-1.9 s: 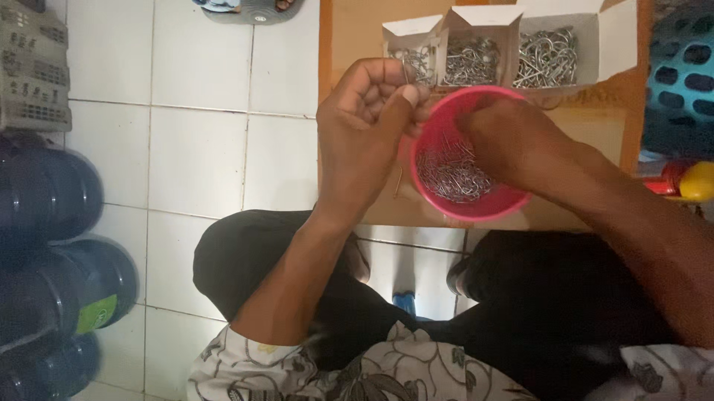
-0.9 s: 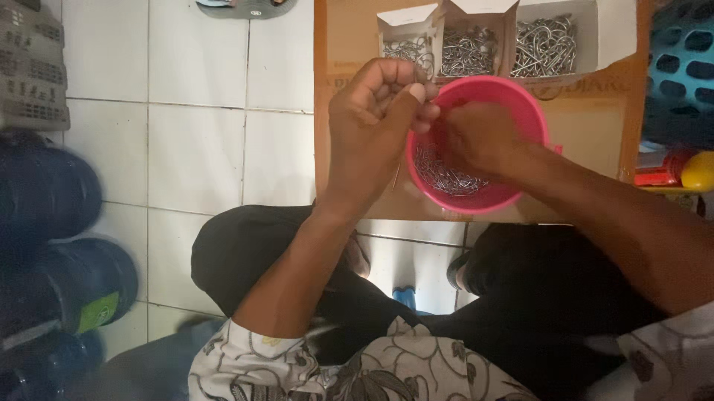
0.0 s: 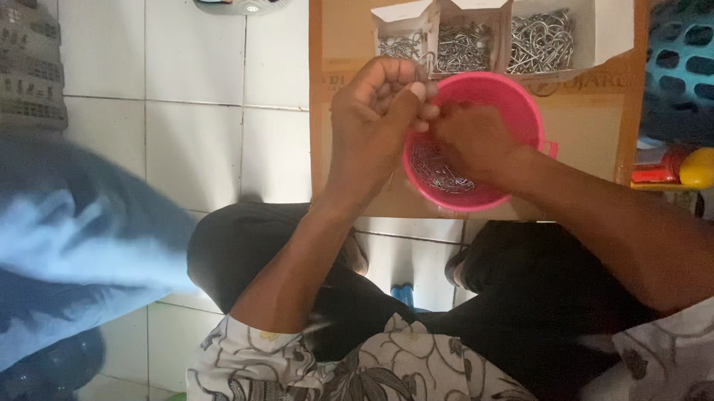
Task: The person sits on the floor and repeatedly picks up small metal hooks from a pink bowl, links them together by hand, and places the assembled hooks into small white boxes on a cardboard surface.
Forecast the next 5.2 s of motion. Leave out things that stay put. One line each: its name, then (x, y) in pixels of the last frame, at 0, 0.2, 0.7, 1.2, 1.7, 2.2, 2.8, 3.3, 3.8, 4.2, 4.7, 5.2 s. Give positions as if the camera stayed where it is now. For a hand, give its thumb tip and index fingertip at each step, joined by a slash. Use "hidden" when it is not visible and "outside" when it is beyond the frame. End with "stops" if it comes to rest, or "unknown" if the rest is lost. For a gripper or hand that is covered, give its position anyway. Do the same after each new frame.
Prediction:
large silver metal hook: (427, 67) (426, 68) (438, 97) (442, 91) (452, 90) (446, 93) (439, 80) (435, 81) (417, 71) (399, 58) (415, 68) (433, 84)
small silver metal hook: hidden hidden (479, 99) (461, 102) (467, 106) (459, 107) (469, 98) hidden hidden hidden hidden hidden
left hand: (416, 90)/(421, 80) (415, 90)/(420, 81) (437, 107)/(442, 107) (440, 102)/(444, 100) (445, 108)/(451, 100) (436, 109)/(443, 106) (443, 101)/(439, 92) (437, 100)/(437, 101) (409, 84)/(410, 77) (397, 75)/(397, 65) (412, 83)/(411, 75) (431, 104)/(433, 105)
right hand: (445, 136)/(441, 133) (447, 145)/(443, 142) (471, 110)/(474, 104) (475, 88)/(483, 87) (481, 87)/(482, 99) (507, 114)/(506, 106) (474, 103)/(490, 118) (479, 80)/(479, 96) (499, 34)/(503, 39) (464, 121)/(461, 122) (469, 149)/(475, 144) (497, 120)/(504, 126)

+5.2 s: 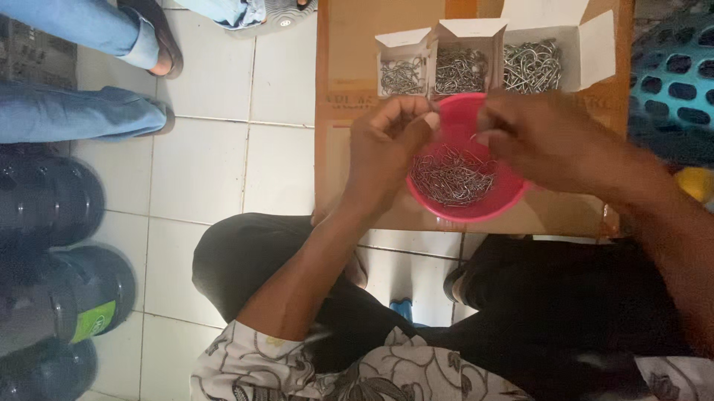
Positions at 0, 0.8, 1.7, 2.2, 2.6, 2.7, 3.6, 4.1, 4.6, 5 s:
large silver metal hook: (434, 102) (449, 114) (470, 133) (428, 96) (425, 95) (424, 94) (427, 88) (438, 104) (469, 126) (461, 108)
small silver metal hook: (475, 137) (462, 124) (474, 143) (483, 58) (470, 53) hidden hidden hidden hidden hidden
left hand: (432, 121)/(434, 121) (447, 128)/(449, 124) (464, 142)/(468, 144) (420, 109)/(429, 107) (418, 107)/(423, 104) (417, 107)/(423, 105) (419, 105)/(423, 100) (432, 118)/(439, 122) (461, 137)/(466, 134) (450, 125)/(455, 127)
right hand: (493, 137)/(500, 143) (498, 127)/(463, 107) (493, 129)/(481, 121) (510, 66)/(513, 59) (486, 58)/(500, 54) (488, 52)/(502, 55) (452, 173)/(442, 166) (473, 144)/(481, 162) (476, 152)/(482, 160) (487, 142)/(502, 158)

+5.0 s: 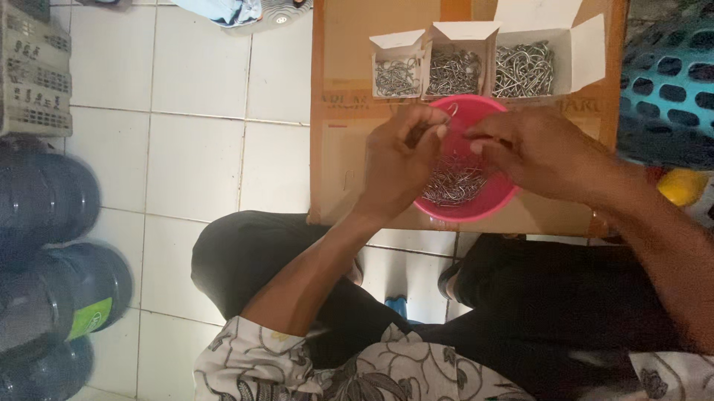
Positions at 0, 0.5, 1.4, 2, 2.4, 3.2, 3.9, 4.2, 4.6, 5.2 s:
large silver metal hook: (451, 111) (441, 104) (419, 100) (409, 92) (414, 100) (451, 130) (450, 132) (463, 144) (476, 167) (411, 106)
small silver metal hook: (469, 136) (461, 122) (457, 64) hidden hidden hidden hidden hidden hidden hidden
small silver metal hook: hidden hidden hidden hidden hidden (461, 151) (481, 138) (493, 125) (500, 154) (456, 121)
left hand: (439, 128)/(444, 129) (432, 118)/(435, 112) (415, 112)/(415, 108) (406, 107)/(407, 101) (412, 111)/(411, 103) (448, 143)/(449, 141) (440, 144)/(445, 143) (449, 158)/(455, 155) (467, 179)/(469, 171) (401, 114)/(404, 103)
right hand: (477, 144)/(491, 159) (463, 134)/(470, 153) (472, 73)/(490, 75) (462, 151)/(457, 155) (447, 164)/(451, 166) (469, 155)/(479, 173) (495, 143)/(484, 147) (511, 141)/(490, 125) (497, 139)/(503, 140) (470, 115)/(466, 120)

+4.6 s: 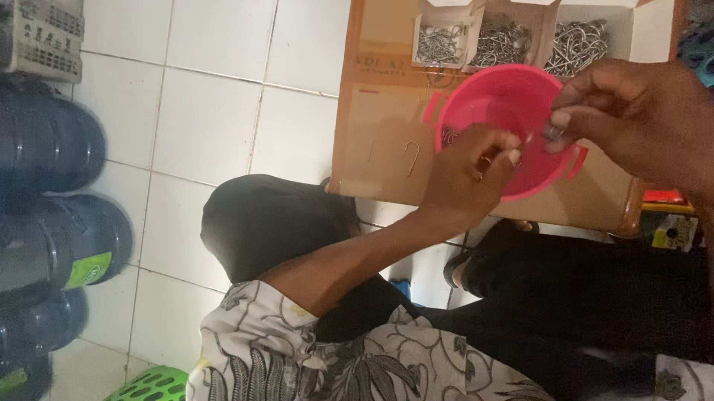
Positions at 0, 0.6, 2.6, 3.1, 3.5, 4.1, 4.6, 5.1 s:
large silver metal hook: (524, 143) (479, 59) outside outside (452, 38) (471, 54) (470, 49) (406, 6)
small silver metal hook: (551, 131) (512, 89) hidden hidden hidden hidden hidden hidden
small silver metal hook: hidden hidden hidden hidden (463, 65) (476, 79) (474, 65) hidden
left hand: (513, 154)/(515, 147) (467, 67)/(472, 55) (386, 15)/(395, 11) (389, 16)/(398, 13) (443, 57)/(452, 54) (465, 77)/(469, 74) (460, 69)/(463, 68) (405, 32)/(410, 30)
right hand: (550, 115)/(556, 116) (529, 83)/(523, 89) (404, 62)/(407, 64) (419, 83)/(439, 87) (474, 81)/(476, 86) (489, 92)/(468, 84) (485, 75)/(479, 78) (475, 34)/(483, 39)

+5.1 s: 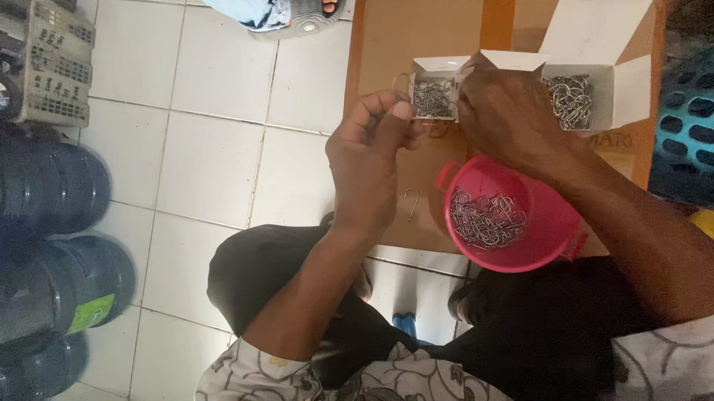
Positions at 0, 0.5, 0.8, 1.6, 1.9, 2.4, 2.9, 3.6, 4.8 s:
pink plastic bowl: (512, 211) (512, 211) (507, 199) (509, 191) stops
large silver metal hook: (402, 86) (399, 86) (414, 92) (469, 134) (474, 142) (508, 157) (513, 159) (500, 149) (416, 100)
small silver metal hook: hidden hidden hidden hidden hidden (527, 166) (520, 164) (512, 147) hidden
left hand: (402, 108)/(406, 105) (399, 109)/(405, 104) (412, 112)/(415, 106) (463, 149)/(468, 146) (462, 158)/(469, 154) (497, 172)/(499, 171) (502, 177)/(505, 174) (489, 162)/(491, 161) (413, 114)/(416, 106)
right hand: (467, 94)/(474, 98) (496, 155)/(497, 142) (511, 153)/(493, 139) (470, 203)/(460, 189) (484, 183)/(482, 184) (529, 168)/(523, 165) (519, 169)/(531, 166) (516, 154)/(521, 153) (483, 172)/(481, 173)

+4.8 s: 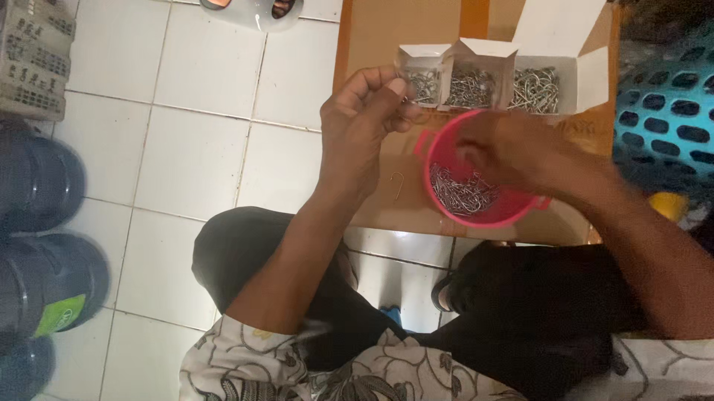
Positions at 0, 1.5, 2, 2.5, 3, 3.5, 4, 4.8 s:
large silver metal hook: (403, 72) (455, 108) (465, 116) (463, 116) (473, 120) (491, 138) (494, 142) (493, 148)
left hand: (400, 84)/(403, 79) (451, 120)/(457, 119) (459, 127)/(465, 129) (459, 127)/(463, 130) (467, 135)/(472, 134) (484, 152)/(488, 154) (485, 153)/(489, 161) (481, 158)/(488, 163)
right hand: (463, 152)/(461, 154) (489, 161)/(485, 162) (489, 167)/(479, 160) (495, 168)/(487, 171) (521, 154)/(512, 157) (529, 153)/(529, 154) (532, 146)/(533, 151) (513, 148)/(513, 149)

